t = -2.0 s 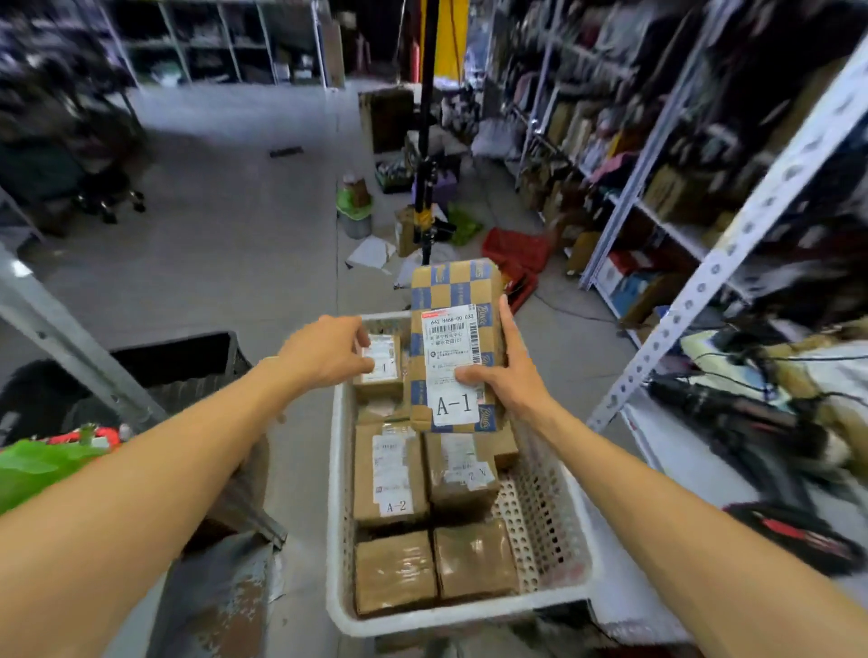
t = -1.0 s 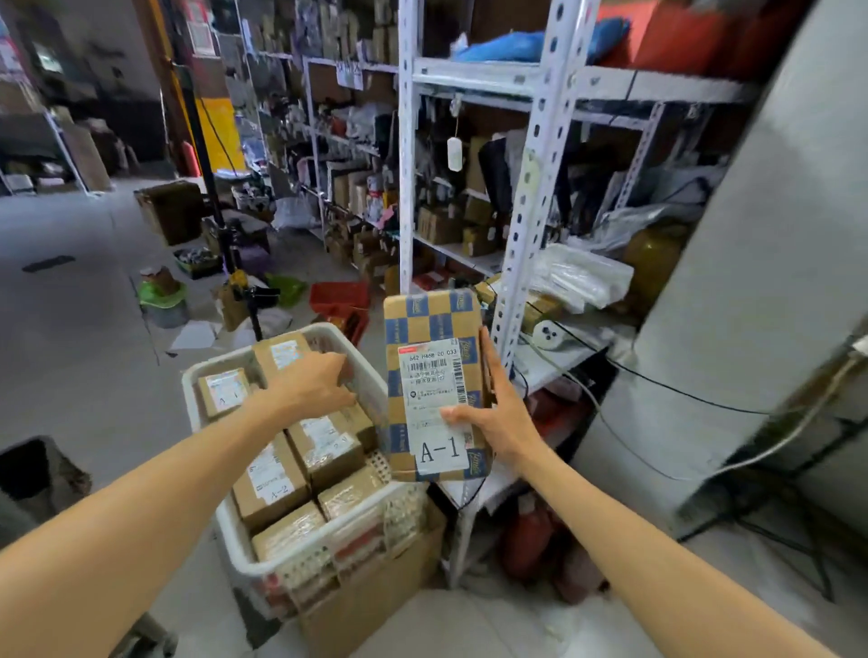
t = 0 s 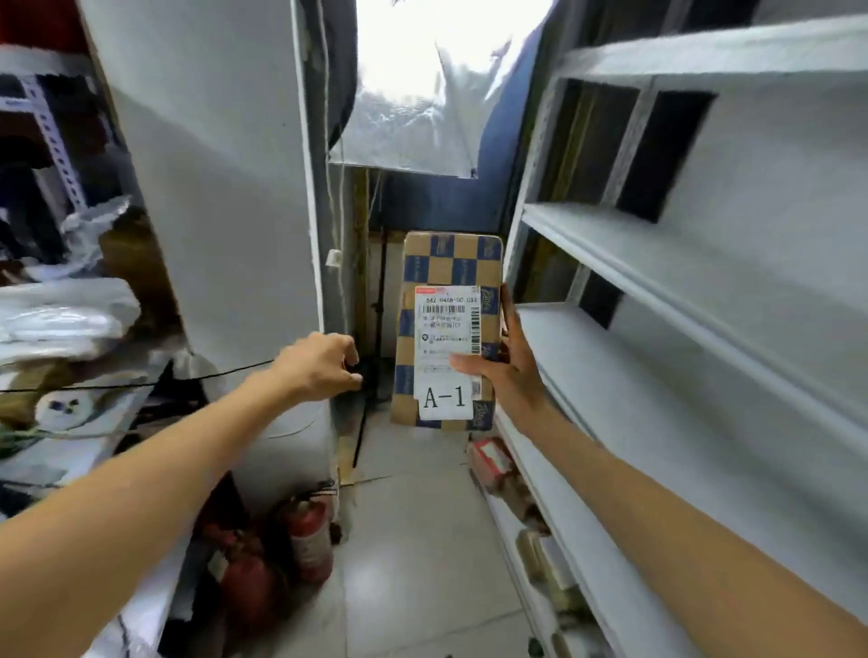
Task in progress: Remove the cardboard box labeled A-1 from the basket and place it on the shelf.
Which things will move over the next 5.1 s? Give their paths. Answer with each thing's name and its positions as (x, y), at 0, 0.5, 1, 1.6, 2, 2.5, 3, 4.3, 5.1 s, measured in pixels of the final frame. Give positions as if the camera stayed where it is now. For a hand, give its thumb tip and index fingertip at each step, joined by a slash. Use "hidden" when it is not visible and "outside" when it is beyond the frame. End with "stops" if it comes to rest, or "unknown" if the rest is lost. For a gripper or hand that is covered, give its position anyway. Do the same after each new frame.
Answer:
blue checkered cardboard box labeled A-1: (448, 331) (659, 331) outside outside outside outside outside hidden hidden
left hand: (365, 377)/(354, 363) (524, 371)/(522, 358) (718, 422)/(715, 404) (803, 371)/(810, 362) (823, 375)/(843, 370) (840, 380)/(863, 376) outside (483, 274)/(480, 266) outside
right hand: (450, 363)/(495, 288) (643, 370)/(752, 311) outside outside outside outside outside (503, 278)/(509, 251) (42, 517)/(11, 484)

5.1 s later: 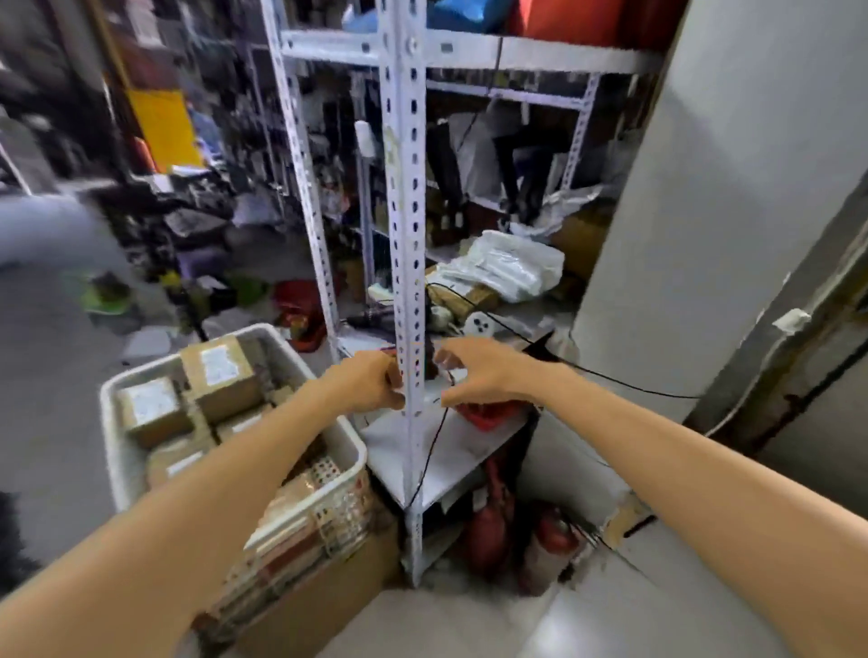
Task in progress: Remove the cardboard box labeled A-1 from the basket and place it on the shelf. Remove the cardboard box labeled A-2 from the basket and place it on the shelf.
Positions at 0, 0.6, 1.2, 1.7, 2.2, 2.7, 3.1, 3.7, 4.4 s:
brown cardboard box labeled A-2: (221, 376) (221, 376) (221, 376) (221, 376) (218, 373) (219, 361) (164, 319) outside outside
left hand: (403, 401)/(396, 390) (206, 403)/(199, 395) (174, 384)/(161, 380) (185, 378)/(176, 376) (214, 377)/(190, 381) (218, 371)/(191, 358) (169, 332)/(122, 324) (8, 391)/outside unknown
right hand: (439, 397)/(439, 363) (245, 379)/(246, 354) (216, 354)/(216, 336) (223, 360)/(228, 347) (222, 379)/(238, 358) (219, 375)/(227, 340) (176, 344)/(179, 301) (10, 387)/(16, 298) outside

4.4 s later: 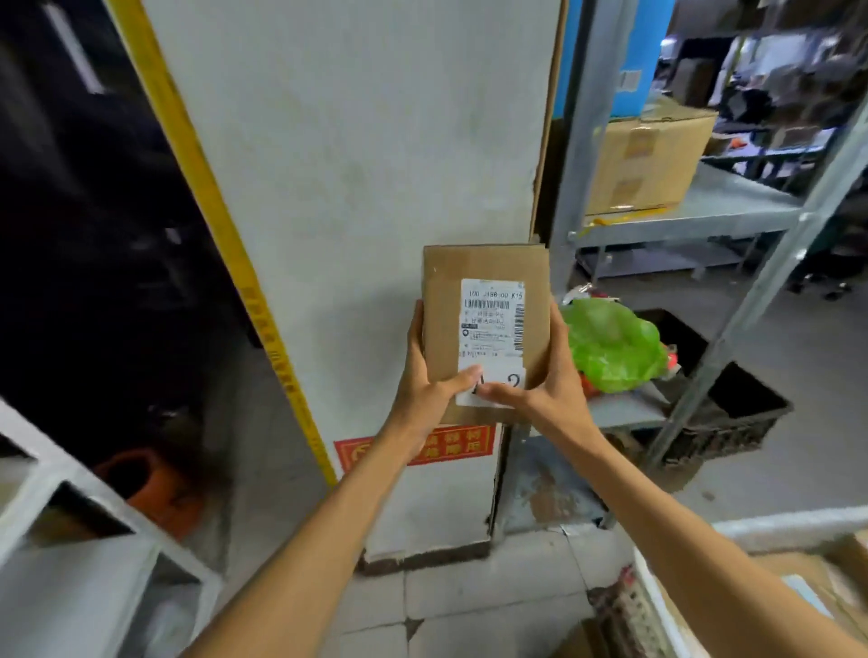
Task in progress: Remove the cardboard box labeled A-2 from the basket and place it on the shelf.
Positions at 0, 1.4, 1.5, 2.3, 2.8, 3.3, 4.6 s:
brown cardboard box labeled A-2: (486, 330) outside outside outside outside outside outside
left hand: (480, 373)/(427, 305) outside outside outside outside outside unknown
right hand: (479, 388)/(541, 298) outside outside outside outside outside unknown

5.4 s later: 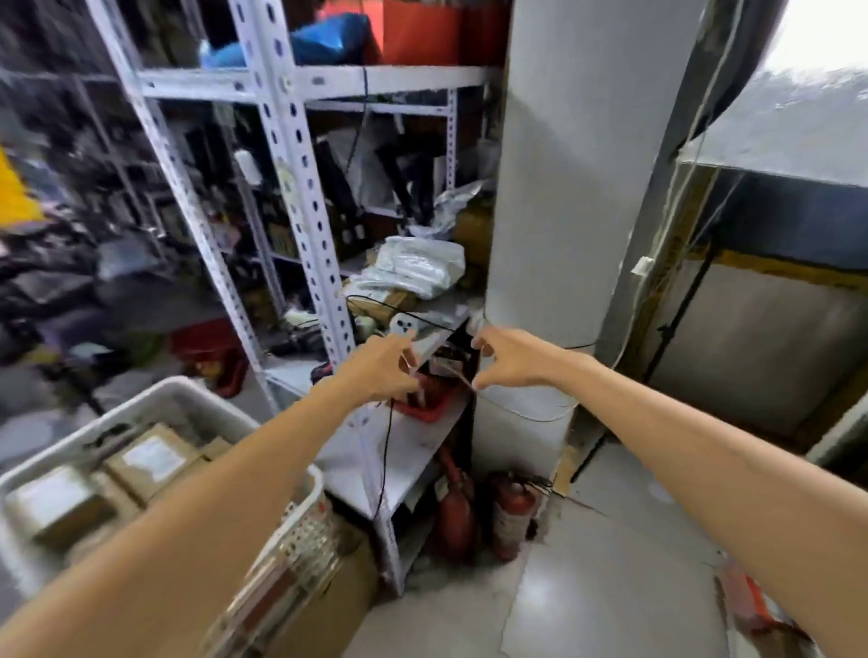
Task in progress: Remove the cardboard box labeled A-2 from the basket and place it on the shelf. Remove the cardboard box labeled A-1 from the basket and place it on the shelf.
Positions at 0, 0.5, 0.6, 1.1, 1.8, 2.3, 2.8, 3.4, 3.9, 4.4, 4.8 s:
small cardboard box labeled A-1: (57, 505) (57, 505) (57, 505) (57, 505) (57, 505) (57, 505) (41, 502) (41, 472) (25, 391) (32, 348) (120, 379)
left hand: (416, 384)/(412, 370) (129, 498)/(122, 478) (81, 519)/(73, 500) outside outside outside outside/(0, 491) outside outside outside (72, 412)/(70, 399)
right hand: (473, 381)/(477, 345) (194, 476)/(189, 433) (156, 480)/(145, 442) outside outside (45, 482)/(51, 469) (30, 510)/(73, 487) (38, 463)/(61, 442) (22, 384)/(52, 348) (40, 339)/(59, 286) (118, 372)/(147, 311)

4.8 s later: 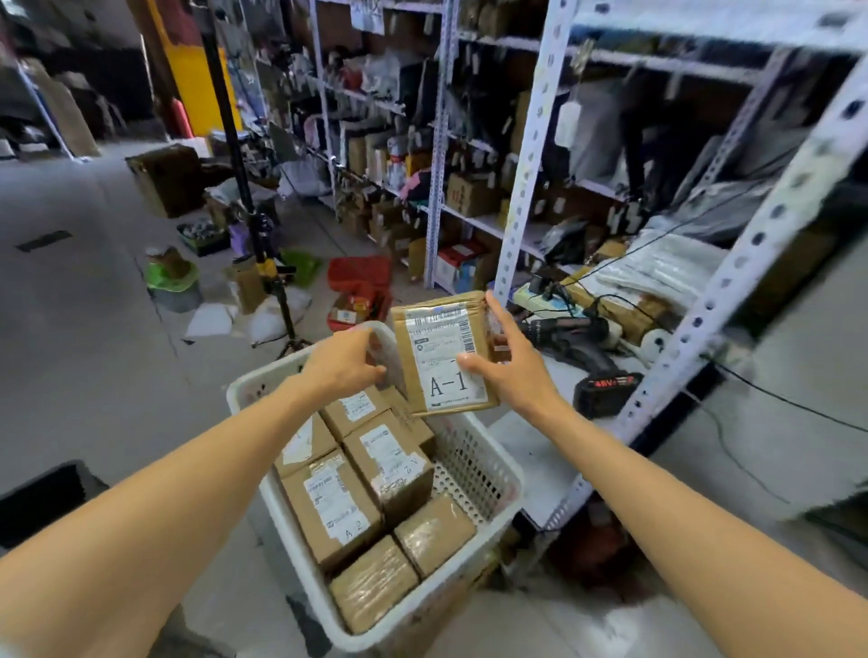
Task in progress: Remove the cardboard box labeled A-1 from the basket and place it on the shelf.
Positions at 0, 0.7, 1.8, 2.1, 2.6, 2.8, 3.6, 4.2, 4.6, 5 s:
small cardboard box labeled A-1: (443, 354) (630, 420) hidden hidden hidden hidden hidden hidden hidden hidden
left hand: (384, 371)/(378, 355) (548, 422)/(545, 400) outside unknown
right hand: (456, 351)/(487, 287) (658, 427)/(710, 355) unknown

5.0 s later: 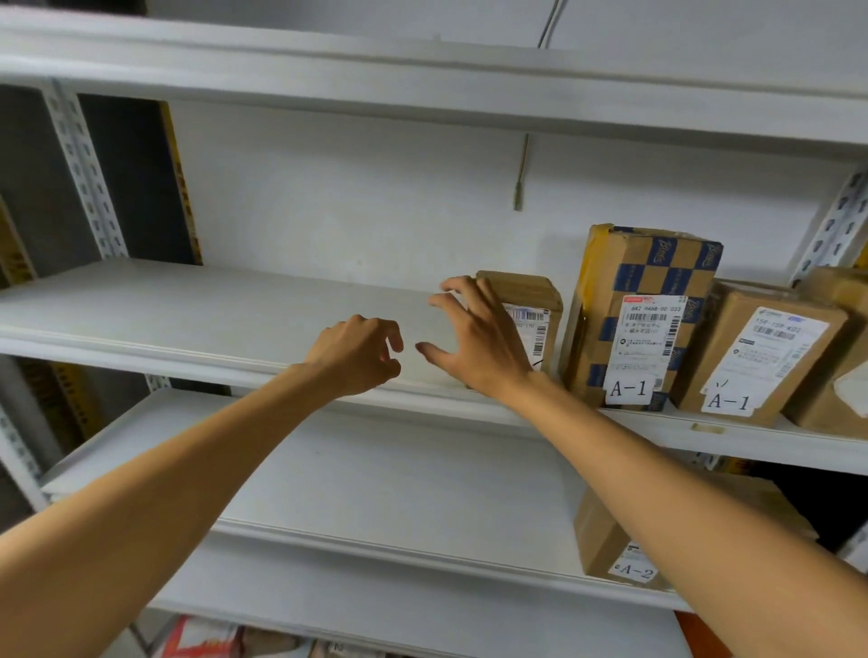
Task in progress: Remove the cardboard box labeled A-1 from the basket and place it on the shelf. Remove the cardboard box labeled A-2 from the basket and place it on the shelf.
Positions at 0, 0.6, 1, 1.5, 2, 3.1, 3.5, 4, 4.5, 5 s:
left hand: (395, 355)/(401, 344) (62, 588)/(44, 553) unknown
right hand: (422, 349)/(439, 306) (148, 553)/(142, 485) outside unknown

